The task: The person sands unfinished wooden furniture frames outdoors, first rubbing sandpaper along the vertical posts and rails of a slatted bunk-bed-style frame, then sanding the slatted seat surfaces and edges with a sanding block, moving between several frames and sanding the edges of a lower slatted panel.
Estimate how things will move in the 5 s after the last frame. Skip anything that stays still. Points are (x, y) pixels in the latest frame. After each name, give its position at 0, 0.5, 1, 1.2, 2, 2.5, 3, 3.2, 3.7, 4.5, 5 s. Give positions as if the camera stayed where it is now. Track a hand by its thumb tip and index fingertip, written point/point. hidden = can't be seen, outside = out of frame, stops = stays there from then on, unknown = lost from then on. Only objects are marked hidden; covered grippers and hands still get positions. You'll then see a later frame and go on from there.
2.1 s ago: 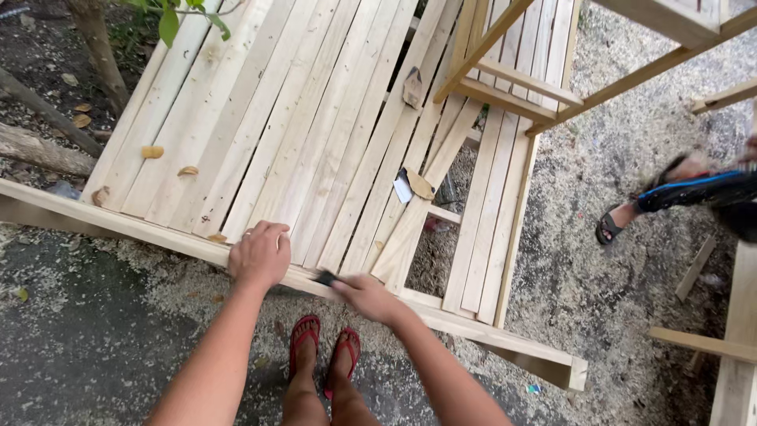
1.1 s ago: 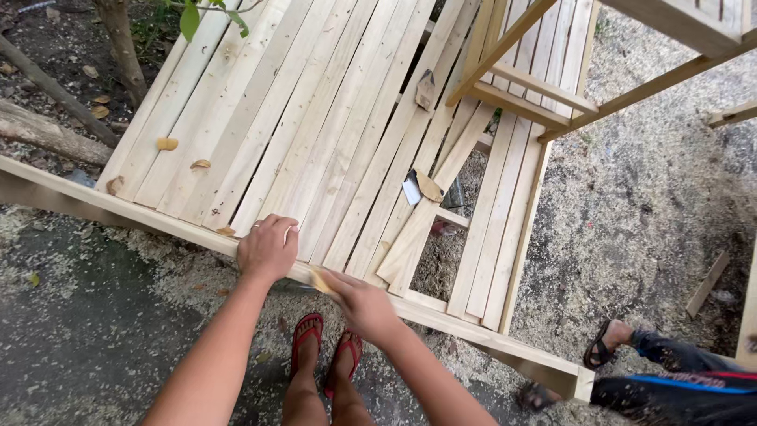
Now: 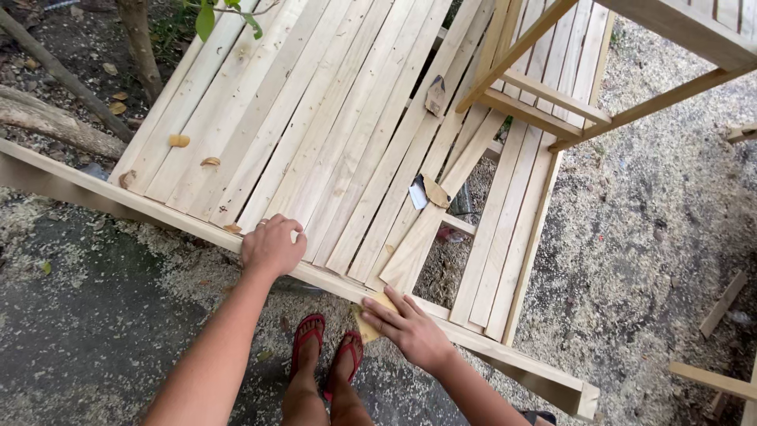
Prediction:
folded tan and black sandpaper: (373, 317) (383, 321) (421, 321) (386, 313) (472, 342) (483, 338) (488, 340) (397, 313) (414, 315) (505, 361) (518, 363)
left hand: (300, 235)/(298, 231) (304, 235)/(297, 218) (336, 255)/(334, 217) (403, 277)/(410, 248) (376, 274)/(387, 246) (375, 268)/(384, 237) (374, 267)/(384, 234) (372, 268)/(379, 231) (376, 275)/(384, 252) (369, 269)/(376, 247) (396, 282)/(403, 263)
right hand: (387, 326)/(352, 307) (395, 328)/(365, 308) (414, 330)/(413, 303) (368, 334)/(367, 312) (452, 342)/(465, 325) (461, 334)/(475, 319) (468, 336)/(483, 321) (385, 325)/(397, 301) (396, 322)/(406, 304) (488, 355)/(506, 339) (504, 355)/(513, 341)

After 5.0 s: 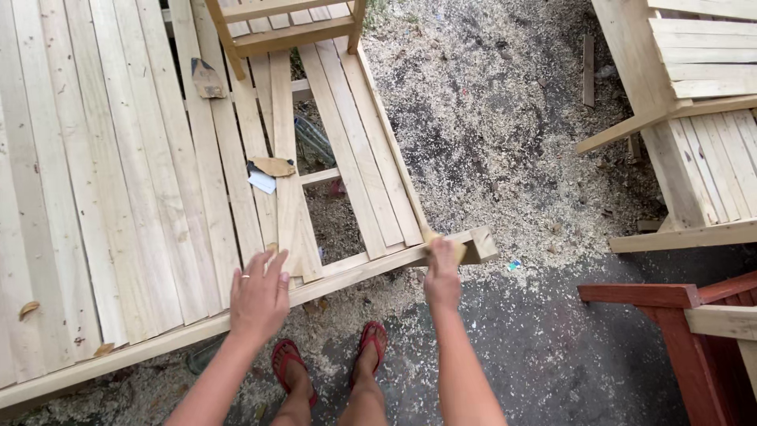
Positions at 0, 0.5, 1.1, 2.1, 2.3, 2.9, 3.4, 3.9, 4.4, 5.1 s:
folded tan and black sandpaper: (445, 250) (438, 240) (396, 270) (458, 261) (446, 233) (448, 234) (450, 235) (445, 266) (472, 238) (450, 259)
left hand: (284, 273)/(282, 251) (372, 253)/(364, 225) (388, 230)/(387, 210) (403, 250)/(392, 242) (405, 248)/(388, 239) (410, 244)/(396, 238) (413, 246)/(400, 242) (415, 244)/(401, 246) (413, 243)/(399, 241) (404, 240)/(392, 217)
right hand: (431, 252)/(429, 235) (429, 248)/(429, 225) (374, 286)/(377, 264) (448, 261)/(480, 243) (444, 229)/(470, 217) (450, 228)/(457, 216) (438, 227)/(467, 204) (454, 273)/(459, 248) (465, 242)/(468, 228) (446, 264)/(446, 242)

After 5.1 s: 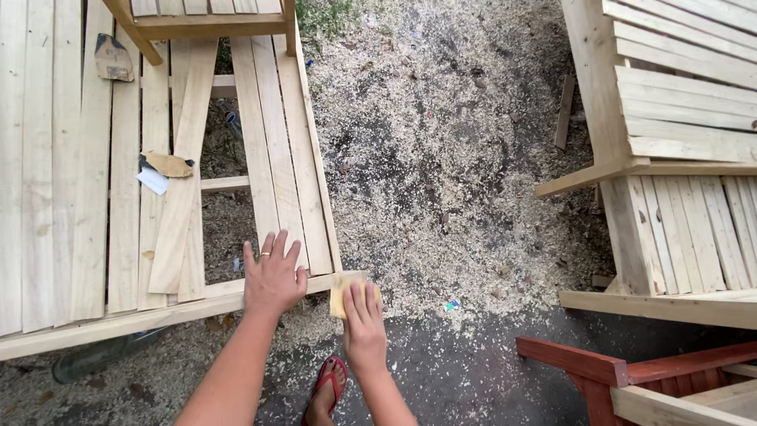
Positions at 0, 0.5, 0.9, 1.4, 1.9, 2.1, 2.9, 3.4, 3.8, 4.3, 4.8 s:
folded tan and black sandpaper: (348, 298) (351, 306) (352, 305) (351, 281) (359, 262) (362, 296) (352, 290) (350, 293) (356, 303) (536, 202) (632, 145)
left hand: (300, 269)/(294, 241) (303, 268)/(301, 231) (303, 270)/(299, 232) (302, 268)/(298, 230) (301, 268)/(297, 231) (301, 269)/(298, 233) (297, 268)/(294, 232) (294, 270)/(291, 233) (288, 267)/(288, 233) (442, 185)/(444, 147) (649, 150)/(616, 113)
right hand: (343, 303)/(346, 278) (346, 310)/(347, 285) (345, 311)/(346, 286) (350, 297)/(350, 275) (358, 287)/(363, 270) (361, 302)/(366, 280) (354, 301)/(357, 279) (353, 306)/(357, 283) (361, 317)/(365, 296) (532, 222)/(544, 204) (659, 134)/(648, 130)

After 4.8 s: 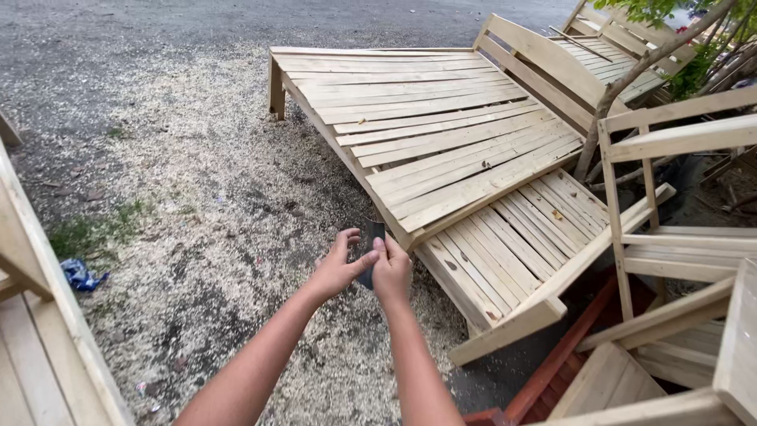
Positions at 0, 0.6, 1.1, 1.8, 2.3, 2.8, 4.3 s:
folded tan and black sandpaper: (371, 252) (325, 123) (305, 48) outside outside outside outside
left hand: (378, 255)/(354, 229) (335, 115)/(330, 118) (311, 39)/(310, 52) outside/(277, 4) outside outside outside
right hand: (379, 239)/(376, 235) (330, 118)/(330, 120) (299, 57)/(317, 49) outside outside outside outside

